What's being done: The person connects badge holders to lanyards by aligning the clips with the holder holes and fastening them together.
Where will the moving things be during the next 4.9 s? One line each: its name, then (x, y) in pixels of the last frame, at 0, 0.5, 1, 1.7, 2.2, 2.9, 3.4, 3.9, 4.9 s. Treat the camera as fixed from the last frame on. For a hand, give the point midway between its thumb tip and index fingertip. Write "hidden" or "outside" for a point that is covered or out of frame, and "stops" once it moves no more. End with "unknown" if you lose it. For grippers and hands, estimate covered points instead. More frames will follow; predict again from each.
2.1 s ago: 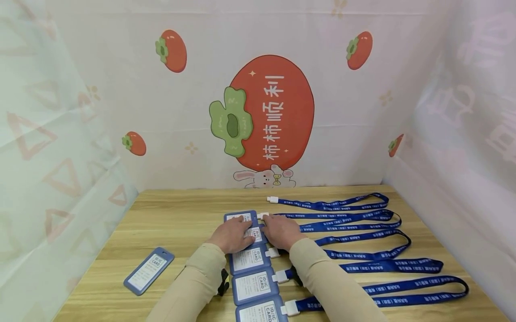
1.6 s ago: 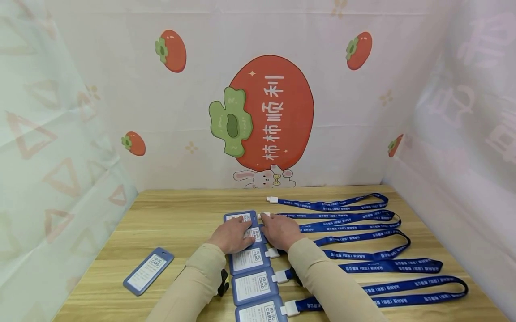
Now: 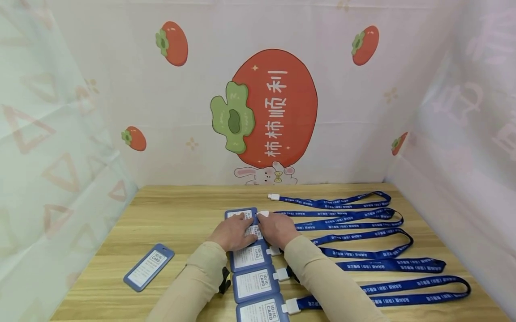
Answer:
right hand: (255, 221) (259, 225) (258, 225) (259, 219) (276, 218) unknown

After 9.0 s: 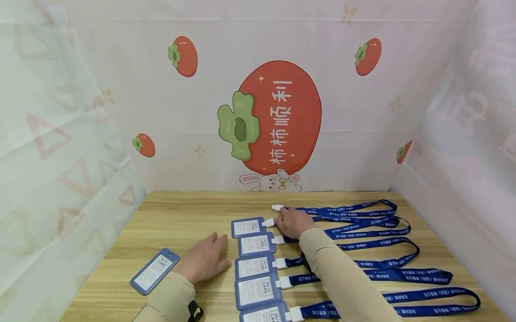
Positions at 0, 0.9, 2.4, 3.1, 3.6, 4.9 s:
left hand: (223, 250) (222, 254) (253, 251) (262, 252) stops

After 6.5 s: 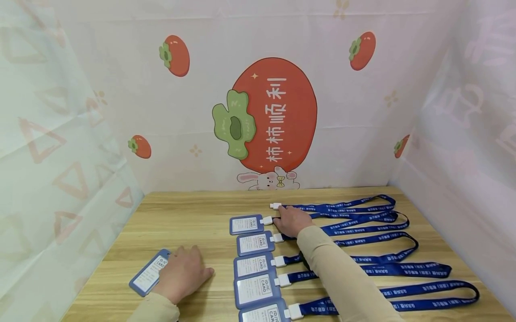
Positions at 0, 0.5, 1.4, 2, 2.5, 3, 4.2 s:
blue badge holder: (154, 272) (156, 271) (162, 265) (165, 263) (165, 262) (170, 261) (180, 254)

